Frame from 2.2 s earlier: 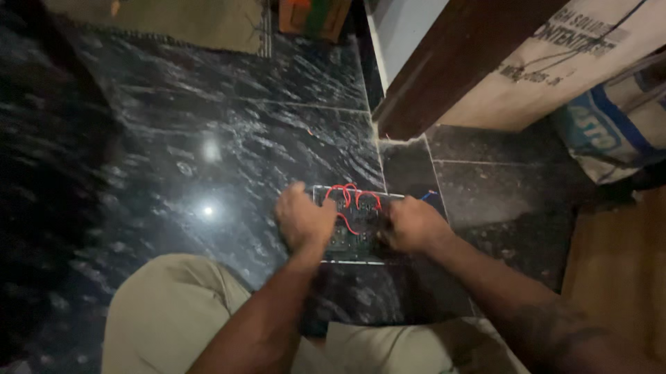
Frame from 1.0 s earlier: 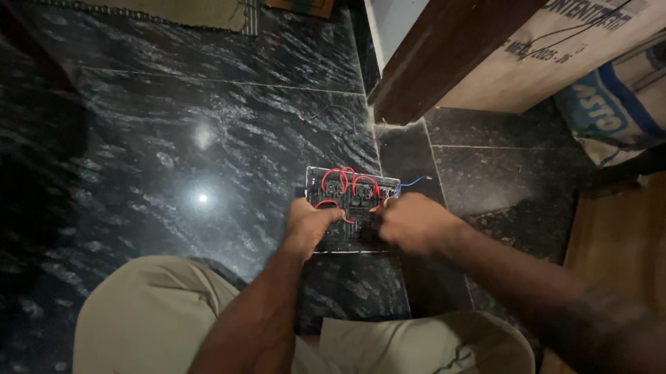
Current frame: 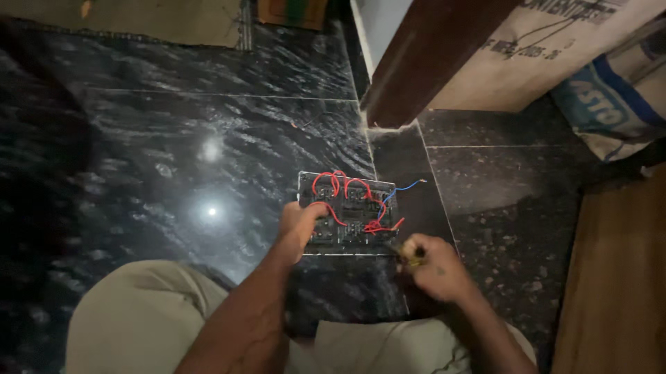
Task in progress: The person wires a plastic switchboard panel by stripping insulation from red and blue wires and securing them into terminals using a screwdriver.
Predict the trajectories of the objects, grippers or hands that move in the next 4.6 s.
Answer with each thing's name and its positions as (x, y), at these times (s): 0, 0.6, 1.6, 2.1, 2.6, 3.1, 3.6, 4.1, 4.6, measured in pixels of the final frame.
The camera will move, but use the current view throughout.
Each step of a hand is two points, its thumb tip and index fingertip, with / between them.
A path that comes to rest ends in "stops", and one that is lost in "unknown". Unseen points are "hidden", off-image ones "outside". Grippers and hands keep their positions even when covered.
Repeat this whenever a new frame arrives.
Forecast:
small yellow screwdriver: (409, 256) (440, 199) (509, 176) (386, 256) (375, 265) (408, 247) (412, 250) (395, 247) (417, 232)
thin black wire piece: hidden hidden hidden hidden hidden hidden (395, 304) (372, 259) (388, 223)
left hand: (326, 210)/(326, 213) (308, 216)/(313, 219) (315, 207)/(305, 224) (315, 206)/(294, 210) (368, 240)/(366, 252) (370, 237)/(374, 249) (365, 270)/(365, 273) (370, 267)/(359, 268) (369, 205)/(379, 209)
right hand: (397, 266)/(406, 262) (421, 199)/(416, 192) (477, 175)/(479, 177) (378, 256)/(377, 250) (362, 258)/(366, 252) (388, 250)/(391, 233) (394, 249)/(394, 253) (380, 248)/(381, 254) (392, 231)/(387, 235)

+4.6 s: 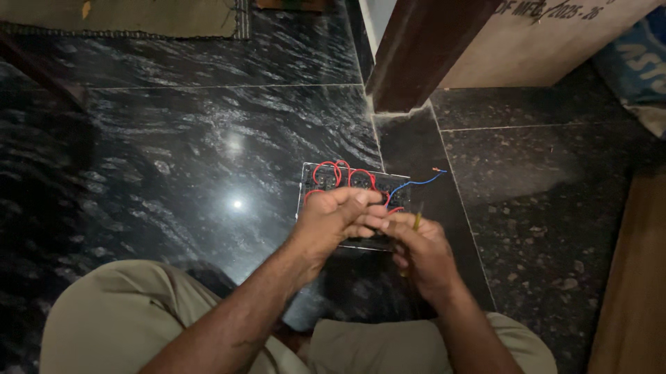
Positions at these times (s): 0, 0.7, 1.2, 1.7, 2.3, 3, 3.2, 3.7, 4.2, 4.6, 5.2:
small yellow screwdriver: (416, 223) (470, 210) (422, 225) (369, 226) (344, 215) (341, 216) (339, 217) (341, 218) (343, 218) (339, 217) (344, 218)
thin black wire piece: (383, 215) hidden hidden (257, 284) (181, 253) (189, 252) (192, 251) (197, 251) hidden hidden hidden
left hand: (358, 197)/(372, 200) (312, 183)/(311, 183) (284, 185)/(281, 184) (268, 173)/(265, 173) (260, 163)/(259, 165) (265, 158)/(270, 164) (265, 157)/(269, 166) (267, 159)/(273, 164) stops
right hand: (389, 223)/(383, 228) (447, 206)/(448, 210) (423, 231)/(416, 217) (354, 231)/(360, 217) (345, 225)/(351, 218) (332, 218)/(354, 220) (330, 216)/(352, 221) (337, 220)/(350, 216) (336, 221)/(353, 213) (334, 232)/(336, 222) (340, 229)/(353, 220)

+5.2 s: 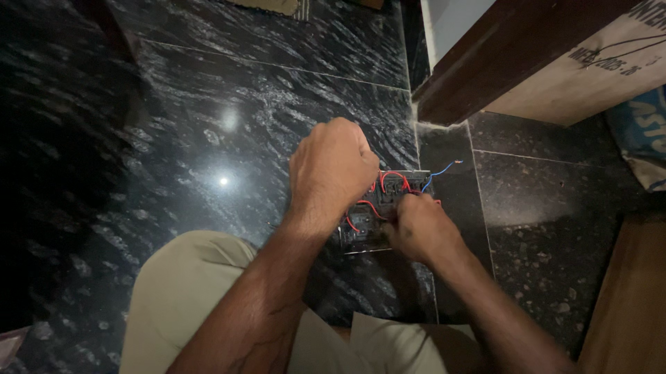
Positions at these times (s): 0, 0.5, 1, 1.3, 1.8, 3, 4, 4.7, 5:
small yellow screwdriver: (392, 220) (390, 223) (466, 222) (455, 240) (414, 230) (399, 225) stops
left hand: (360, 151)/(362, 154) (363, 154)/(361, 158) (412, 186)/(403, 197) (415, 237)/(398, 246) (368, 214)/(330, 188) (369, 217)/(365, 201) stops
right hand: (387, 230)/(400, 223) (383, 225)/(393, 222) (436, 227)/(446, 228) (423, 232)/(420, 229) (404, 224)/(400, 228) (392, 227)/(385, 228) (393, 227)/(391, 230) stops

